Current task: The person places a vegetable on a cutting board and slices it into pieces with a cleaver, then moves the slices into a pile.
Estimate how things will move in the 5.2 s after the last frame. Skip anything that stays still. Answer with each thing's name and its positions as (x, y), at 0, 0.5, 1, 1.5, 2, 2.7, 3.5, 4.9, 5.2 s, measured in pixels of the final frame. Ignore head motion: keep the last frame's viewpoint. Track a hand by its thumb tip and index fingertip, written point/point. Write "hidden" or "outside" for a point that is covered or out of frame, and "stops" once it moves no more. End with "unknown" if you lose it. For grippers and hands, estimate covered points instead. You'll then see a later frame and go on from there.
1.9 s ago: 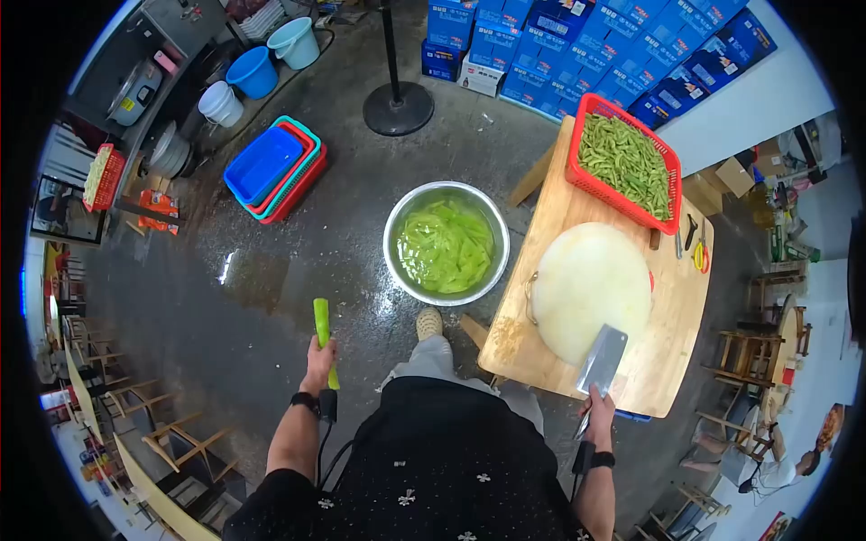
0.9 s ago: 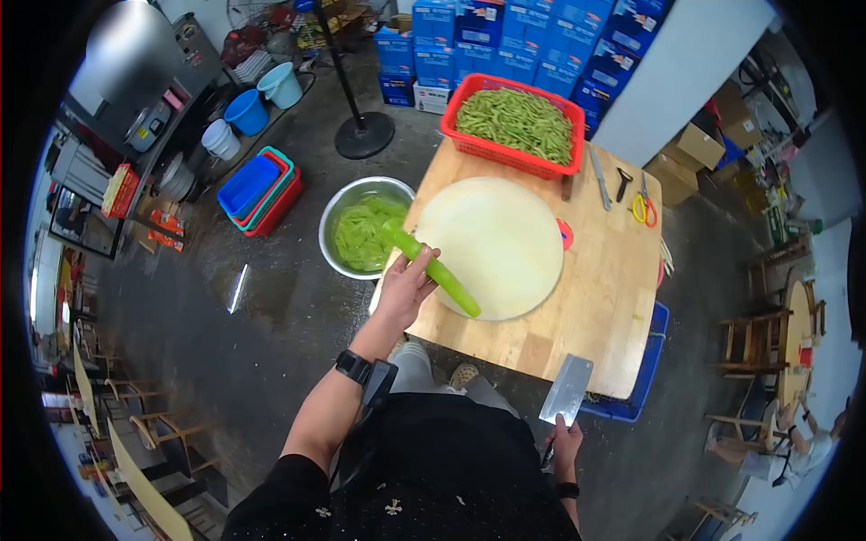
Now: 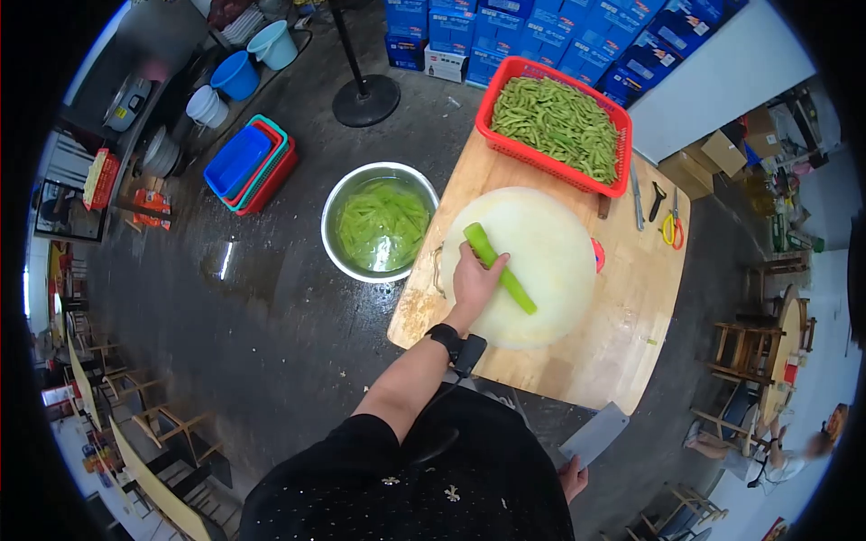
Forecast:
steel cleaver: (594, 437) (604, 408) (592, 371) (575, 333) (560, 322) (550, 297) (544, 306) stops
left hand: (507, 259)/(478, 248) (509, 277)/(502, 248) (521, 303)/(532, 293) (523, 305)/(531, 298) (524, 306)/(532, 299) (522, 306)/(534, 298) (514, 312)/(526, 300) stops
right hand: (579, 455)/(571, 460) (591, 435)/(582, 443) (593, 400)/(588, 412) (579, 372)/(577, 377) (568, 363)/(570, 361) (568, 339)/(571, 335) (567, 351)/(570, 339) stops

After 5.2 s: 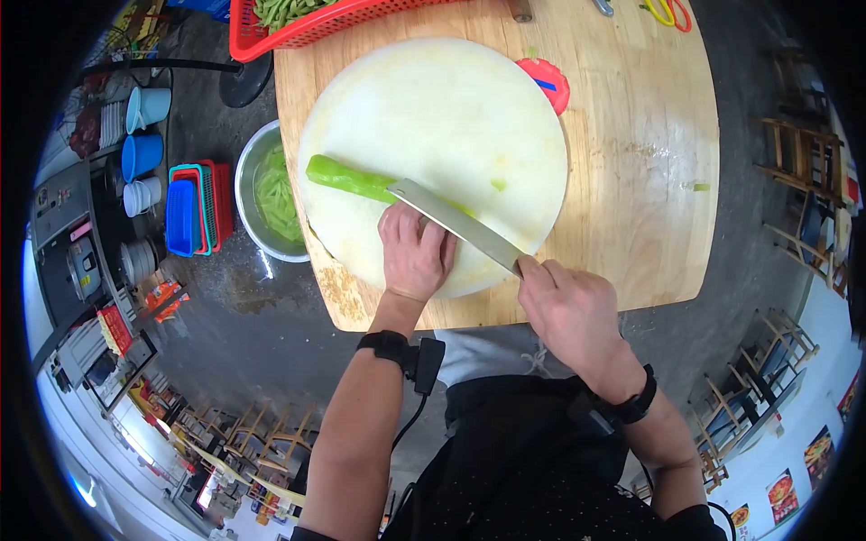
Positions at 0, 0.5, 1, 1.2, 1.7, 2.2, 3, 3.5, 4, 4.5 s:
steel cleaver: (457, 226) (460, 230) (466, 232) (464, 230) (422, 197) (460, 209) (457, 228) stops
left hand: (451, 233)/(443, 214) (450, 234)/(446, 215) (450, 234)/(448, 215) (452, 234)/(449, 217) (451, 232)/(448, 218) (453, 228)/(439, 207) (451, 230)/(430, 200) (452, 233)/(433, 202) (449, 235)/(435, 204) (448, 233)/(441, 210)
right hand: (531, 287)/(530, 269) (534, 291)/(533, 273) (539, 294)/(539, 275) (535, 291)/(535, 273) (498, 250)/(500, 241) (528, 270)/(529, 257) (532, 287)/(535, 278) (534, 293)/(536, 279) (536, 296)/(536, 279) (528, 290)/(526, 274)

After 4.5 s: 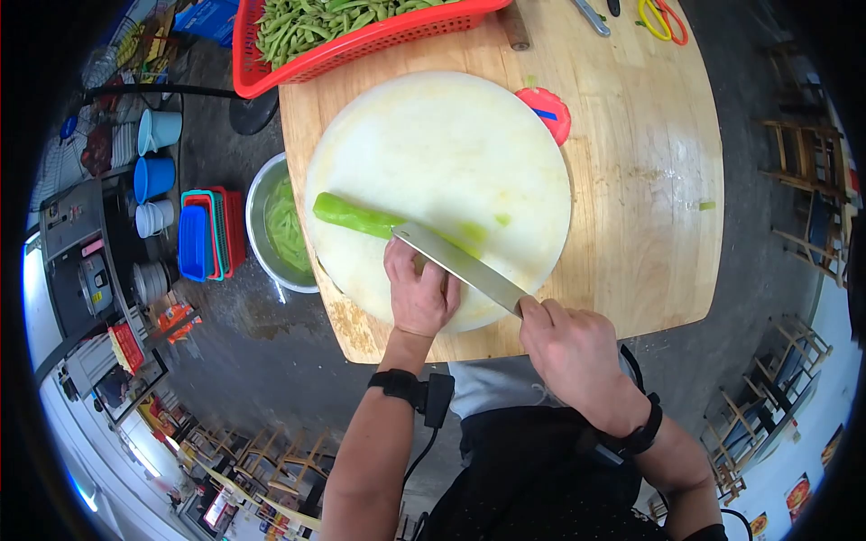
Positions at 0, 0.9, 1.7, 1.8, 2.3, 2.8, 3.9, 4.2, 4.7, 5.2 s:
steel cleaver: (460, 266) (457, 251) (476, 257) (464, 259) (452, 264) (453, 266) (438, 237) (471, 216) (462, 240) (439, 259)
left hand: (454, 269)/(446, 247) (454, 262)/(444, 248) (441, 259)/(437, 249) (440, 259)/(436, 248) (434, 264)/(429, 237) (433, 265)/(433, 243) (440, 262)/(437, 250) (440, 258)/(435, 249) (430, 257)/(430, 246) (428, 259)/(424, 246)
right hand: (532, 325)/(530, 310) (526, 310)/(523, 290) (542, 320)/(541, 307) (536, 322)/(534, 309) (530, 326)/(528, 310) (527, 332)/(527, 314) (506, 300)/(509, 290) (524, 288)/(530, 294) (520, 310)/(528, 310) (510, 320)/(516, 319)

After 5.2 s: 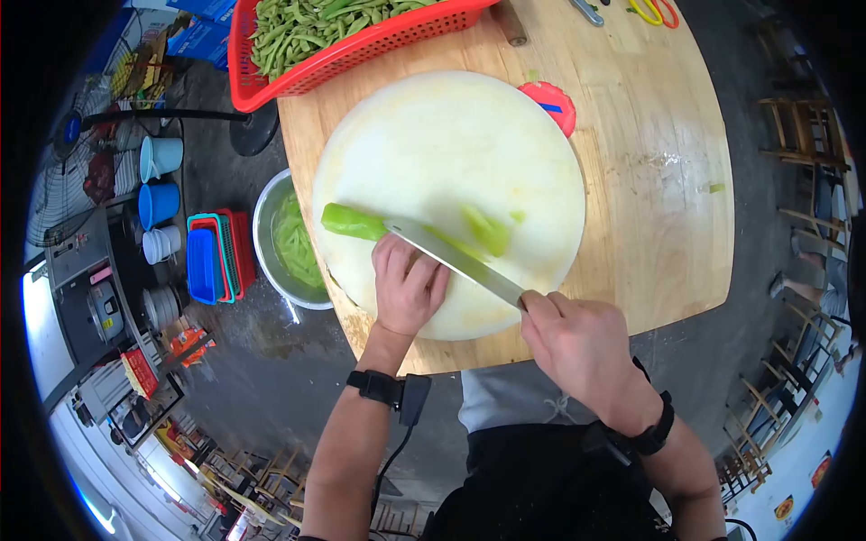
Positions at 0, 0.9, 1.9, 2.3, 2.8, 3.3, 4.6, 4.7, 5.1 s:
steel cleaver: (456, 261) (463, 264) (436, 244) (459, 228) (506, 208) (490, 250) (447, 266) (446, 266) (439, 259)
right hand: (534, 318)/(540, 317) (539, 324)/(541, 308) (516, 304)/(517, 296) (522, 284)/(530, 286) (537, 278)/(541, 300) (541, 324)/(547, 329) (526, 337)/(529, 326) (525, 336)/(528, 325) (520, 326)/(521, 316)

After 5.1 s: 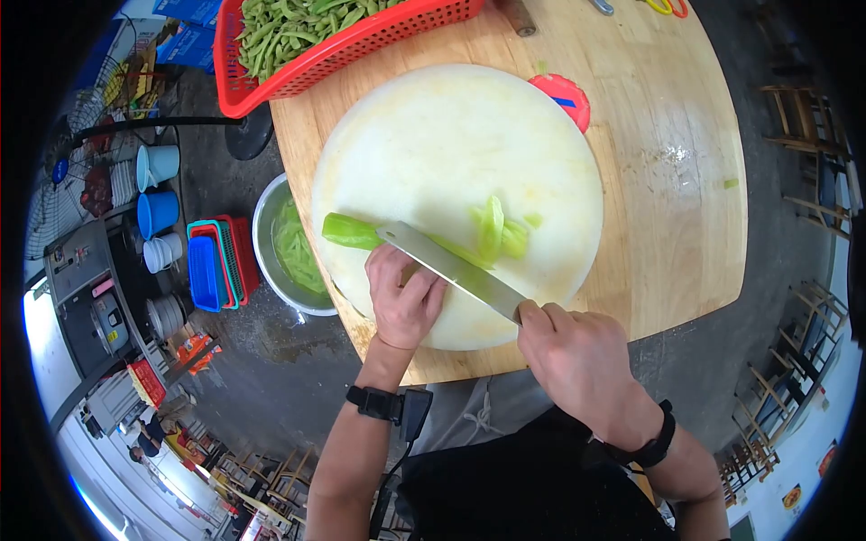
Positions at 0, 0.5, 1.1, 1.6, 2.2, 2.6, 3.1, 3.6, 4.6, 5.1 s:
peeled green celtuce stalk: (392, 239) (393, 241) (390, 237) (419, 258) (417, 256) (419, 257) (420, 258) (421, 258) (416, 256) (417, 251)
steel cleaver: (452, 270) (437, 253) (498, 268) (534, 238) (471, 272) (463, 283) (468, 284) (468, 285) (488, 292) (483, 276)
left hand: (441, 274)/(437, 262) (444, 273)/(440, 262) (429, 270)/(424, 255) (457, 281)/(457, 267) (461, 284)/(457, 274) (456, 289)/(449, 283) (459, 289)/(449, 279) (459, 288)/(450, 282) (456, 286)/(453, 281) (456, 279)/(449, 271)
right hand: (540, 339)/(541, 329) (523, 317)/(521, 306) (558, 324)/(565, 324) (574, 312)/(578, 320) (548, 331)/(554, 326) (543, 343)/(546, 332) (547, 345)/(551, 329) (550, 348)/(552, 328) (564, 352)/(568, 343) (558, 331)/(560, 327)

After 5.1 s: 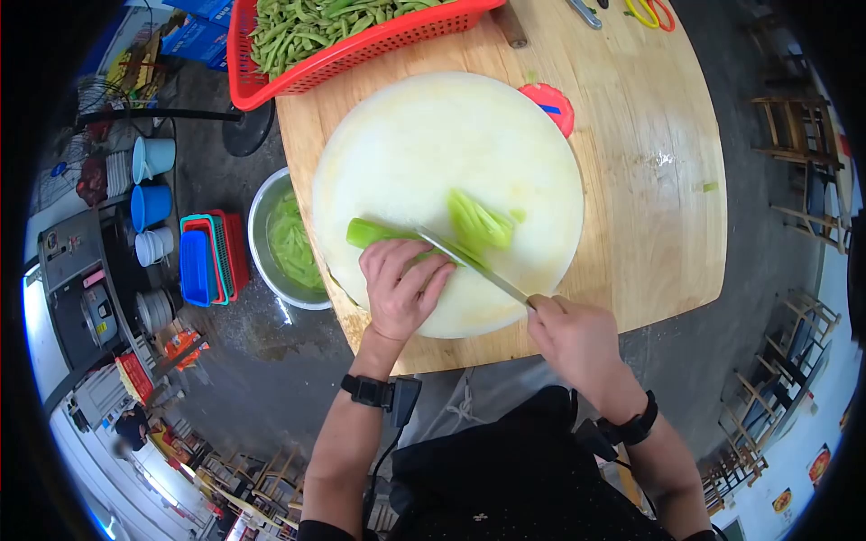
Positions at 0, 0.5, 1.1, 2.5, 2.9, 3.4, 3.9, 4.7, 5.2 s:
peeled green celtuce stalk: (410, 241) (403, 243) (404, 244) (404, 246) (404, 247) (401, 246) (402, 245) (430, 265) (436, 268)
steel cleaver: (471, 265) (499, 216) (450, 271) (450, 274) (457, 277) (453, 273) (447, 260) (495, 217) (502, 220)
left hand: (446, 268)/(440, 260) (443, 270)/(438, 263) (441, 272)/(439, 263) (440, 281)/(430, 267) (438, 278)/(430, 266) (436, 278)/(429, 269) (441, 273)/(436, 264) (442, 285)/(442, 259) (458, 292)/(458, 280)
right hand: (540, 319)/(542, 314) (542, 289)/(551, 297) (521, 326)/(525, 319) (525, 334)/(525, 319) (533, 342)/(534, 328) (527, 339)/(528, 322) (513, 313)/(514, 303) (545, 279)/(552, 282) (556, 289)/(563, 294)

